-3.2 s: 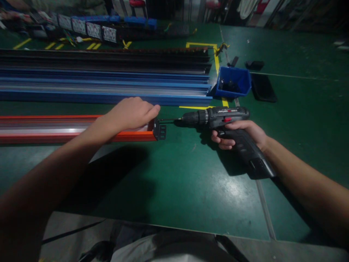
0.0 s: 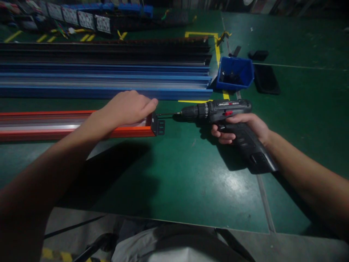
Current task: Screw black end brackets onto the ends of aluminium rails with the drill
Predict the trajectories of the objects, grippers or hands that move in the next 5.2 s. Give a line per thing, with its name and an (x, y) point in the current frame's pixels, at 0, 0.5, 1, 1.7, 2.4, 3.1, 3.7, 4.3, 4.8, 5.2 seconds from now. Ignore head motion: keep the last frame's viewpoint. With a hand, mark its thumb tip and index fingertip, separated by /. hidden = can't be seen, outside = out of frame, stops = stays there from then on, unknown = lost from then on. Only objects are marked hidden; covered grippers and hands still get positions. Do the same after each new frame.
right hand: (226, 121)/(214, 125) (227, 121)/(214, 124) (226, 121)/(215, 125) (227, 120)/(215, 126) (226, 121)/(215, 127) (227, 120)/(215, 125) (230, 125)/(213, 129) (228, 128)/(218, 131) (228, 129)/(219, 132) (228, 129)/(220, 133)

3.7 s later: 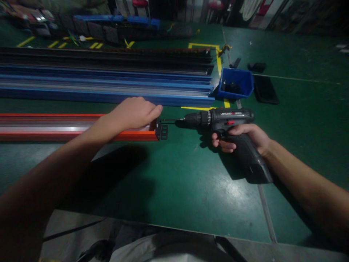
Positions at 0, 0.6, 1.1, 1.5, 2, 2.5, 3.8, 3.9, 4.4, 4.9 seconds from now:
right hand: (231, 133)/(215, 136) (230, 135)/(220, 138) stops

